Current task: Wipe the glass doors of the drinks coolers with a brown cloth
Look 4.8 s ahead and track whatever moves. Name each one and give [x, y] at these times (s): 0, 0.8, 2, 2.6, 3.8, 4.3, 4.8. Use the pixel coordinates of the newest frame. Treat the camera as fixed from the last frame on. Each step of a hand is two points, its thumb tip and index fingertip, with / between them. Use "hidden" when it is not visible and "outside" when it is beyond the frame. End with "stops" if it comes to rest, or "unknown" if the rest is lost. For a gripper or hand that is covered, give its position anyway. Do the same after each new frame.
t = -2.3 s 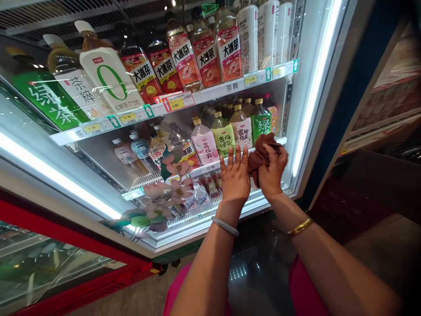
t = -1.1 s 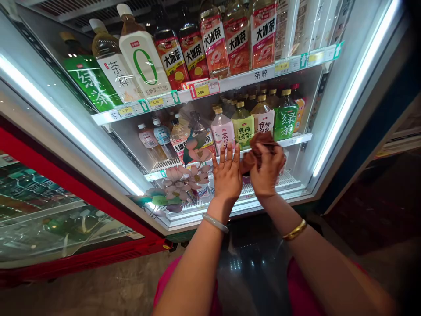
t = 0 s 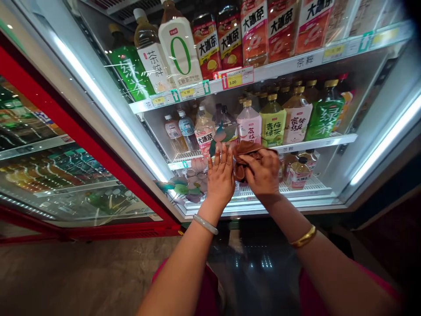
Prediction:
brown cloth: [246, 156] [225, 168] [261, 165] [269, 171] [293, 161] [309, 160] [335, 155]
left hand: [230, 169]/[231, 148] [211, 176]/[206, 156] [248, 181]/[246, 161] [254, 175]/[249, 156] [279, 177]/[280, 157] [294, 177]/[295, 156] [296, 175]/[300, 155]
right hand: [249, 165]/[241, 153] [222, 179]/[215, 171] [262, 176]/[257, 166] [276, 176]/[268, 167] [297, 170]/[295, 157] [308, 173]/[306, 161] [327, 165]/[333, 152]

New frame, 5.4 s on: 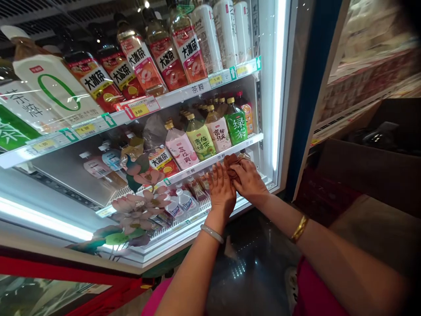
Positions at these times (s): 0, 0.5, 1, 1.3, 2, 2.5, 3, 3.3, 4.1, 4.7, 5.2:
brown cloth: [233, 164] [245, 157] [274, 143] [272, 141] [276, 156] [274, 156] [271, 161] [268, 161] [246, 174] [241, 170] [235, 176]
left hand: [230, 181]/[224, 164] [243, 175]/[239, 156] [259, 169]/[261, 148] [265, 166]/[265, 147] [264, 176]/[266, 159] [264, 177]/[265, 160] [261, 177]/[264, 160] [257, 179]/[260, 161] [237, 195]/[237, 178] [237, 195]/[233, 179] [231, 194]/[223, 177]
right hand: [239, 174]/[233, 163] [249, 166]/[245, 156] [272, 150]/[274, 141] [271, 152]/[274, 143] [271, 159]/[276, 152] [272, 164]/[278, 151] [268, 163]/[272, 155] [265, 168]/[269, 158] [248, 181]/[244, 168] [243, 184]/[234, 173] [238, 188]/[227, 177]

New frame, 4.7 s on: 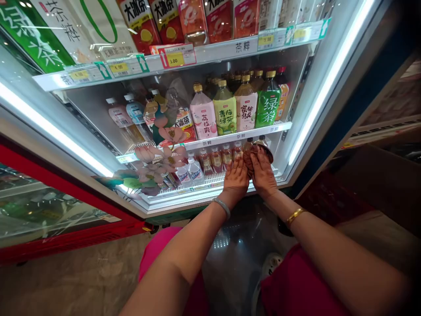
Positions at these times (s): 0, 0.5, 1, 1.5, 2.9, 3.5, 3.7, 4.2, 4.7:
brown cloth: [257, 154] [249, 157] [246, 159] [224, 160] [187, 161] [167, 156] [161, 147] [119, 116] [78, 102]
left hand: [245, 176]/[245, 160] [239, 174]/[237, 155] [235, 175]/[232, 157] [217, 178]/[210, 161] [191, 184]/[181, 165] [162, 167]/[146, 148] [152, 161]/[132, 137] [116, 142]/[77, 113] [105, 142]/[52, 114]
right hand: [254, 168]/[249, 155] [249, 169]/[241, 157] [239, 172]/[233, 160] [221, 172]/[214, 160] [187, 176]/[174, 166] [169, 173]/[152, 166] [161, 162]/[143, 154] [128, 145]/[95, 136] [97, 136]/[58, 120]

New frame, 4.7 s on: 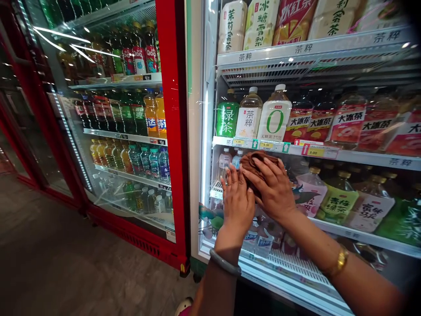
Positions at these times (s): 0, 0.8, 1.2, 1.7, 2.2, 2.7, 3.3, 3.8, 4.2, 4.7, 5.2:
brown cloth: [257, 165] [257, 170] [295, 182] [329, 195] [357, 204] [385, 211] [388, 210] [411, 219] outside outside outside
left hand: [244, 189]/[239, 167] [259, 196]/[249, 172] [288, 203]/[286, 176] [325, 213]/[308, 181] [341, 223]/[324, 189] [347, 228]/[328, 192] [383, 255]/[353, 207] [382, 256]/[356, 211] [390, 251]/[359, 205] outside/[391, 213] [415, 268]/[382, 219]
right hand: [249, 186]/[242, 172] [261, 188]/[252, 175] [297, 203]/[290, 187] [328, 207]/[322, 192] [361, 214]/[356, 197] [389, 221]/[384, 206] [376, 224]/[395, 202] [395, 225]/[393, 213] [411, 230]/[411, 216] outside/[417, 217] outside

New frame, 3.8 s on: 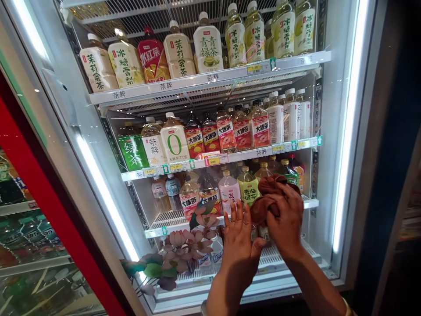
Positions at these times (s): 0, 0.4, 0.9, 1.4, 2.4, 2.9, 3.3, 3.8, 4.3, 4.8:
brown cloth: [270, 198] [276, 197] [286, 193] [294, 197] [324, 203] [305, 198] [294, 199] [277, 204] [274, 204] [279, 184]
left hand: [263, 237]/[245, 205] [265, 231]/[245, 200] [284, 226]/[262, 198] [279, 237]/[259, 205] [290, 236]/[271, 205] [289, 234]/[269, 203] [277, 225]/[268, 199] [261, 222]/[264, 199] [257, 218]/[262, 200] [279, 216]/[272, 190]
right hand: [266, 207]/[261, 198] [274, 206]/[268, 197] [281, 205]/[274, 194] [295, 204]/[295, 181] [321, 200]/[336, 183] [301, 205]/[298, 188] [292, 205]/[290, 189] [275, 227]/[276, 202] [277, 197]/[281, 181] [275, 194]/[274, 180]

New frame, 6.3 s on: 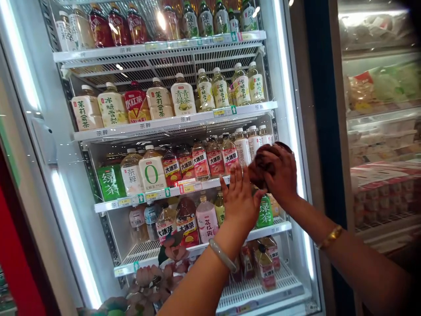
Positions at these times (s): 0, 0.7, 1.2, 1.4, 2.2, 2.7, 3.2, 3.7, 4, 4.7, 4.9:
brown cloth: [266, 162] [245, 180] [224, 202] [219, 175] [191, 204] [159, 218] [118, 257] [57, 265] [50, 278] [53, 273] [58, 297]
left hand: [261, 191]/[245, 166] [240, 195]/[224, 171] [211, 204]/[196, 179] [207, 199]/[192, 175] [185, 211]/[171, 185] [165, 240]/[146, 216] [122, 285]/[110, 259] [50, 299]/[34, 279] [52, 315]/[34, 294] outside/[29, 293] outside/[44, 299]
right hand: [265, 170]/[264, 156] [237, 192]/[227, 181] [223, 206]/[209, 202] [215, 182]/[208, 169] [186, 213]/[173, 211] [159, 233]/[141, 227] [111, 282]/[100, 274] [42, 296]/[36, 280] [42, 298]/[27, 294] [44, 300]/[36, 290] outside/[30, 315]

